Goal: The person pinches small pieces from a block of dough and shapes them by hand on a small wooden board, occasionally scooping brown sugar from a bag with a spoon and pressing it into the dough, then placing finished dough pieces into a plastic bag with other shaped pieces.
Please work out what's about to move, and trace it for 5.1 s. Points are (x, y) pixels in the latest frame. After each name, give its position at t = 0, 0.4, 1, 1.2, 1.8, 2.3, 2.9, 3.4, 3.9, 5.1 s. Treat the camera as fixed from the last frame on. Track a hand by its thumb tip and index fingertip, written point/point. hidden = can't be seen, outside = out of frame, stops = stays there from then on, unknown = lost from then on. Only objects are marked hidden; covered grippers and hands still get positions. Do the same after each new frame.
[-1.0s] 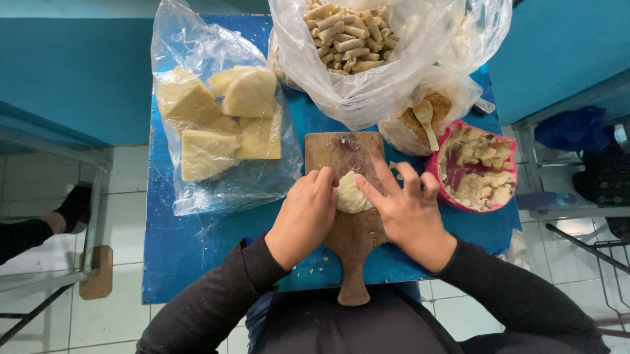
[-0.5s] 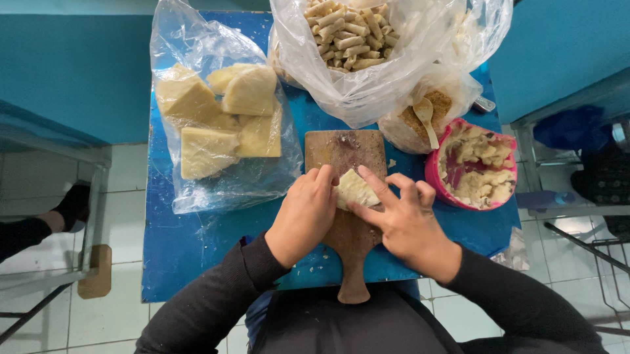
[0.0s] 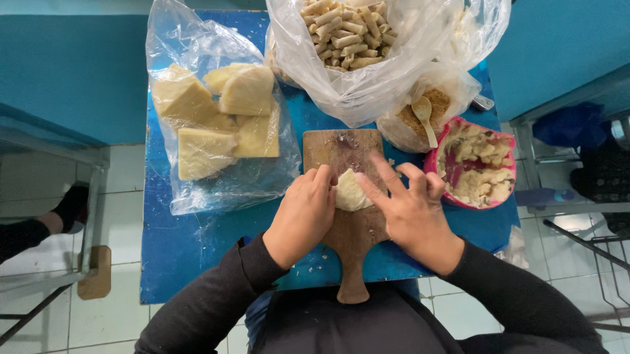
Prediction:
small cream plastic spoon: (426, 119) (426, 119) (426, 119) (426, 119) (433, 103) (432, 108) (418, 148) (370, 188) (388, 179) (422, 129)
left hand: (335, 191)/(331, 185) (335, 192)/(331, 185) (334, 191)/(329, 184) (333, 191)/(328, 184) (331, 193)/(327, 183) (332, 193)/(326, 183) (328, 194)/(328, 184) (330, 195)/(328, 184) (332, 195)/(331, 182) (343, 200)/(344, 186)
right hand: (393, 201)/(361, 177) (397, 209)/(374, 184) (382, 220)/(351, 201) (420, 168)/(416, 156) (443, 114)/(442, 100) (456, 103)/(453, 100) (458, 148)/(448, 144) (406, 198)/(397, 187) (434, 197)/(419, 187) (378, 209)/(375, 204)

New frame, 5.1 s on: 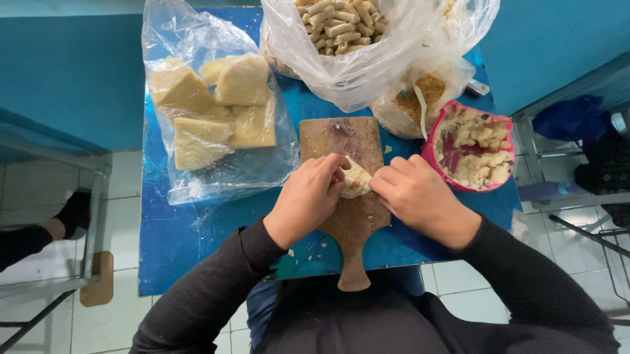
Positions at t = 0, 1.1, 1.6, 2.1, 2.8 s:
left hand: (344, 183)/(345, 168) (341, 187)/(348, 177) (343, 189)/(342, 183) (342, 178)/(338, 176) (343, 177)/(342, 171)
right hand: (380, 193)/(377, 187) (357, 185)/(360, 170) (361, 188)/(359, 183) (356, 177)/(364, 176) (359, 175)/(357, 173)

